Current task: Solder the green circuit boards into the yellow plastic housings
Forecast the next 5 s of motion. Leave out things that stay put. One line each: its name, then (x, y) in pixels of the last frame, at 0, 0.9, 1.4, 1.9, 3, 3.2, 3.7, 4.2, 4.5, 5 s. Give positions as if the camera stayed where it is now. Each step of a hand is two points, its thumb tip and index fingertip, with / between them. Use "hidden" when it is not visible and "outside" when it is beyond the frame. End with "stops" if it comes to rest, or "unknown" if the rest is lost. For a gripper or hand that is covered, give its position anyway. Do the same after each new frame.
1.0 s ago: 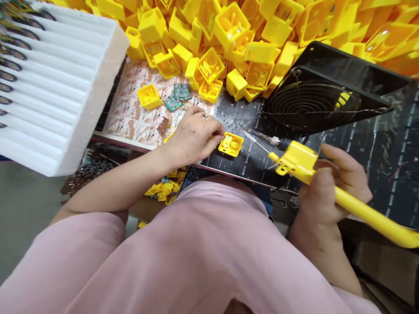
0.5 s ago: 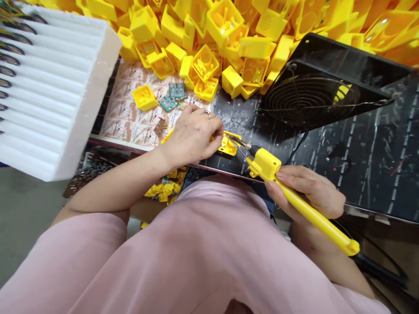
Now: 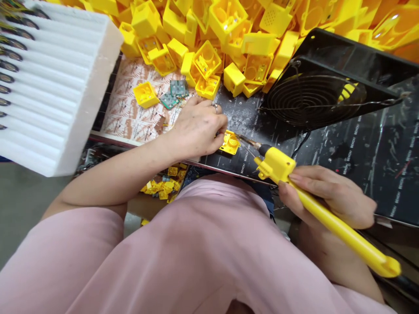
yellow soldering gun: (288, 177) (292, 174) (296, 174) (296, 158) (308, 187) (283, 191) (271, 185) (301, 171) (330, 157) (317, 148)
yellow plastic housing: (208, 86) (208, 86) (208, 86) (208, 86) (208, 86) (208, 86) (208, 86) (208, 86) (208, 86) (225, 111)
yellow plastic housing: (207, 59) (207, 59) (207, 59) (207, 59) (207, 59) (207, 59) (207, 59) (207, 59) (208, 59) (208, 73)
left hand: (220, 132)/(217, 135) (220, 132)/(216, 130) (216, 132)/(215, 135) (216, 131)/(215, 134) (217, 140)/(214, 144) (218, 139)/(214, 144) (219, 140)/(213, 143) (218, 140)/(216, 142) (201, 95)/(200, 97) (225, 115)/(235, 105)
right hand: (272, 178)/(285, 183) (279, 174)/(303, 156) (283, 175)/(308, 158) (276, 187)/(288, 155) (288, 189)/(300, 171) (273, 195)/(281, 179) (268, 196)/(269, 202) unknown

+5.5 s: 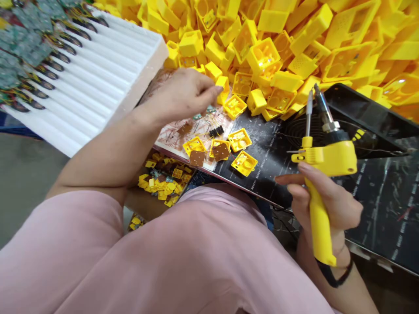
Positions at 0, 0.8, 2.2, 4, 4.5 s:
yellow soldering gun: (321, 170) (256, 124) (344, 191) (296, 190) (300, 191)
yellow plastic housing: (244, 163) (242, 165) (238, 171) stops
yellow plastic housing: (240, 140) (241, 140) (245, 151) stops
left hand: (219, 89)/(209, 108) (205, 108)/(222, 113) (231, 136)/(230, 141) (237, 140)/(233, 144) (237, 141)/(233, 144)
right hand: (275, 185)/(286, 165) (238, 144)/(237, 129) (364, 209)/(375, 170) (274, 184)/(290, 193) (288, 187)/(296, 193)

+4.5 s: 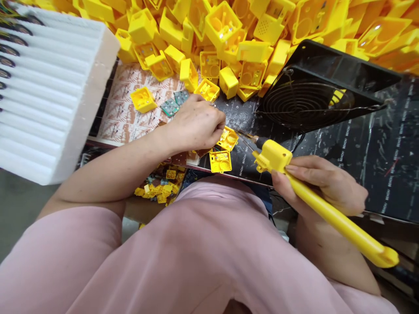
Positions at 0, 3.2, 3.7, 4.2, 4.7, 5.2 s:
yellow soldering gun: (285, 168) (280, 170) (313, 165) (269, 136) (181, 99) (181, 90)
yellow plastic housing: (221, 161) (221, 161) (221, 161) (193, 175) (164, 186) hidden
yellow plastic housing: (227, 139) (227, 139) (229, 138) (209, 149) (189, 158) hidden
yellow housing with brown-backed board: (175, 152) (175, 152) (175, 152) (154, 142) (133, 156) hidden
left hand: (218, 129)/(215, 133) (217, 137)/(214, 138) (217, 171)/(225, 146) (192, 160)/(198, 158) (165, 176)/(176, 178) (150, 176)/(161, 177)
right hand: (273, 167)/(282, 172) (275, 181)/(276, 176) (292, 173)/(323, 159) (242, 147)/(240, 125) (180, 122)/(165, 113) (176, 118)/(166, 102)

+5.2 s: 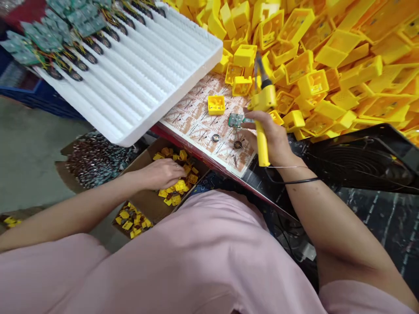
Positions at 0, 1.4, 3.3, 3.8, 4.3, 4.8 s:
yellow soldering gun: (263, 113) (319, 180) (324, 216) (315, 219) (310, 216) (334, 219)
yellow plastic housing: (276, 119) (285, 182) (295, 181) stops
yellow plastic housing: (216, 105) (267, 172) (265, 167) stops
left hand: (187, 169)/(194, 173) (256, 170)/(268, 158) (255, 159)/(251, 161) stops
right hand: (243, 131)/(244, 117) (282, 188)/(297, 175) (313, 216)/(353, 209) (299, 218)/(316, 227) (298, 219)/(312, 230) (331, 226)/(325, 226)

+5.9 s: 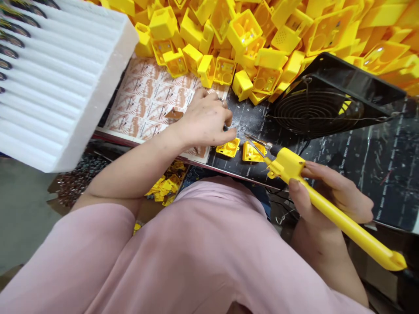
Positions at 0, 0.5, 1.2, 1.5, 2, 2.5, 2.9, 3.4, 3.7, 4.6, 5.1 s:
yellow soldering gun: (295, 174) (283, 174) (266, 176) (289, 172) (289, 143) (278, 139) (255, 134) (349, 182) (300, 178) (280, 179) (270, 179)
yellow plastic housing: (254, 152) (254, 152) (254, 152) (254, 152) (254, 152) (241, 153) (226, 149) stops
yellow plastic housing: (228, 147) (227, 146) (230, 146) (229, 146) (231, 147) (231, 114) stops
left hand: (230, 127)/(223, 130) (218, 134)/(219, 139) (219, 136)/(220, 140) (220, 136)/(220, 141) (227, 150)/(240, 134) (185, 121)/(189, 121) (207, 136)/(212, 137) (218, 139)/(217, 142) (215, 144)/(213, 148) (217, 138)/(216, 141) (218, 138)/(217, 142)
right hand: (285, 175)/(306, 162) (275, 179)/(295, 168) (261, 180)/(270, 188) (276, 182)/(300, 162) (256, 163)/(261, 151) (240, 164)/(251, 142) (224, 161)/(234, 140) (327, 200)/(358, 162) (280, 184)/(303, 167) (270, 180)/(280, 179) (259, 181)/(273, 191)

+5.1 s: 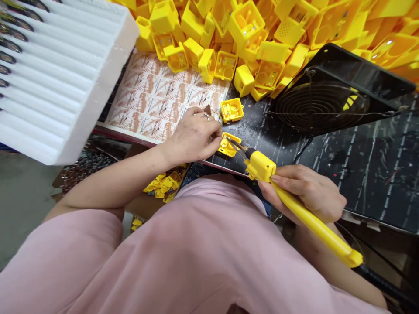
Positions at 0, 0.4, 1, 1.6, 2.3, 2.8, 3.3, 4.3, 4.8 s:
yellow soldering gun: (270, 175) (283, 175) (277, 174) (288, 171) (277, 183) (267, 183) (308, 170) (315, 170) (362, 172)
right hand: (259, 178)/(273, 188) (270, 177)/(280, 185) (265, 175)/(280, 182) (274, 175)/(293, 163) (268, 189)/(276, 180) (259, 190)/(269, 197) (289, 176)/(325, 159) (307, 171)/(336, 160) (331, 181)/(415, 173)

